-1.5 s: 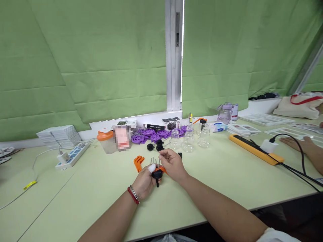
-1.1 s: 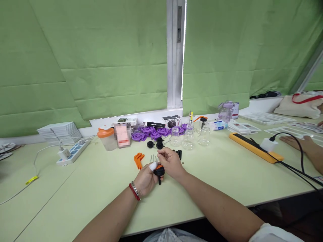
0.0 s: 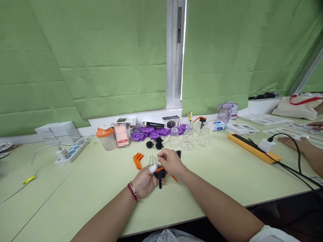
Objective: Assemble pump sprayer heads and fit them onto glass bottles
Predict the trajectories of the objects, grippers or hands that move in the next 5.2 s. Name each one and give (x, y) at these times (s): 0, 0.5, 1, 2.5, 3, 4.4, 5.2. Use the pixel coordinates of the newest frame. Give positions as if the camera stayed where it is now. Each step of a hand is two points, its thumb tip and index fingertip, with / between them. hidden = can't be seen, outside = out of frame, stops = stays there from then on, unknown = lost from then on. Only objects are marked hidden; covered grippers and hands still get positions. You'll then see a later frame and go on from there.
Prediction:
black sprayer head with orange trigger: (160, 173) (156, 170) (155, 174) (143, 160) (143, 162) (140, 161) (143, 162)
black plastic pump cylinder: (171, 156) (171, 156) (171, 156) hidden (169, 154) (156, 167) (156, 168)
left hand: (159, 164)/(162, 168) (155, 161)/(156, 163) (155, 166)/(160, 169) (148, 163)/(146, 154) (148, 163)/(146, 156) (149, 166)/(146, 157) (151, 169)/(146, 155)
right hand: (157, 159)/(157, 159) (154, 173)/(150, 169) (156, 178)/(152, 177) (170, 155)/(171, 156) (170, 156)/(172, 157) (159, 169)/(153, 169) (158, 172)/(149, 166)

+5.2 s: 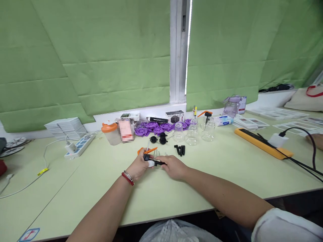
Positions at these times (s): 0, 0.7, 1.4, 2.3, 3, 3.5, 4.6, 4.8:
black sprayer head with orange trigger: (147, 157) (148, 147) (152, 148) (153, 151) (155, 153) (155, 154) (153, 158) (156, 164)
black plastic pump cylinder: (160, 163) (156, 158) (161, 166) (161, 169) (161, 170) (160, 167) (157, 163) (157, 161)
left hand: (156, 163)/(150, 150) (161, 164)/(147, 140) (165, 173)/(151, 140) (166, 175)/(154, 144) (166, 176)/(159, 146) (165, 172)/(158, 146) (162, 168)/(159, 149) (158, 157)/(159, 154)
right hand: (163, 166)/(153, 160) (156, 165)/(150, 152) (158, 163)/(152, 155) (159, 163)/(154, 158) (158, 164)/(155, 161) (159, 162)/(155, 162) (163, 150)/(163, 151) (167, 153)/(164, 155)

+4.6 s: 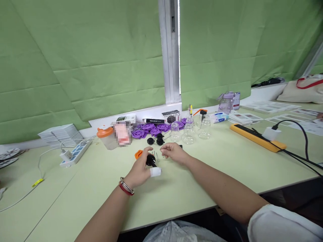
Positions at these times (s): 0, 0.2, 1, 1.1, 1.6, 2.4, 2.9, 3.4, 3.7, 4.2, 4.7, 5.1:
black sprayer head with orange trigger: (150, 160) (153, 166) (154, 166) stops
tiny metal screw: hidden hidden (162, 154) (162, 152) (156, 155) (156, 156) (157, 157) (157, 157) (157, 158) (157, 161) stops
left hand: (159, 170)/(155, 150) (154, 159)/(156, 155) (154, 152)/(160, 157) (154, 152)/(160, 157) (156, 151)/(161, 160) (157, 151)/(162, 158) (156, 152)/(162, 157) (156, 151)/(161, 157) stops
right hand: (159, 151)/(160, 152) (164, 154)/(162, 156) (165, 156)/(163, 157) (163, 154)/(161, 153) (155, 158)/(156, 156) (155, 160)/(157, 160) (156, 161)/(156, 159) (156, 162)/(156, 159) (156, 162)/(157, 159) (156, 166)/(157, 158) stops

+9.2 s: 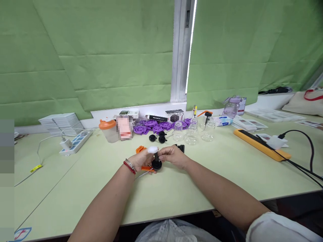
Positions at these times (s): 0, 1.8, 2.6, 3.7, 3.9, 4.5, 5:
black sprayer head with orange trigger: (156, 164) hidden (100, 158) stops
black plastic pump cylinder: (156, 156) hidden (112, 163) stops
black sprayer head with metal nozzle: (152, 138) (152, 138) (155, 137) (126, 141) (124, 143) (124, 142) (142, 145)
orange trigger lever: hidden (142, 153) (142, 153) (142, 153) (143, 152) (148, 149) (165, 140)
right hand: (159, 159)/(158, 157) (165, 154)/(163, 153) (165, 155)/(162, 154) (149, 159)/(150, 159) (140, 162)/(145, 160) (150, 153)/(154, 156) (169, 148)/(172, 151)

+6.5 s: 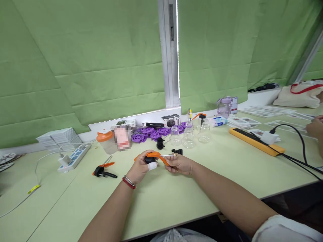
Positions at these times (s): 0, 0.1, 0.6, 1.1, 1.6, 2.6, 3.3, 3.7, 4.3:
black sprayer head with metal nozzle: (150, 159) (150, 159) (151, 160) (151, 160) (141, 156) (150, 159) (149, 159) (152, 160) hidden
orange trigger lever: (158, 155) (159, 155) (158, 156) (157, 156) (146, 150) (153, 153) (148, 156) hidden hidden
thin metal pin: (157, 161) (157, 161) (157, 161) (157, 161) (157, 161) (149, 148) hidden hidden hidden
left hand: (158, 165)/(157, 153) (158, 165)/(156, 152) (159, 165)/(156, 150) (148, 152)/(155, 151) (139, 149)/(143, 148) (148, 152)/(152, 151) (146, 151)/(149, 154) (151, 156)/(155, 157) (157, 169)/(158, 165)
right hand: (165, 161)/(167, 165) (165, 160)/(167, 165) (165, 160)/(166, 165) (164, 157)/(166, 164) (158, 170)/(160, 171) (150, 145)/(149, 145) (149, 162)/(146, 159) (153, 165)/(148, 162) (153, 174)/(148, 168)

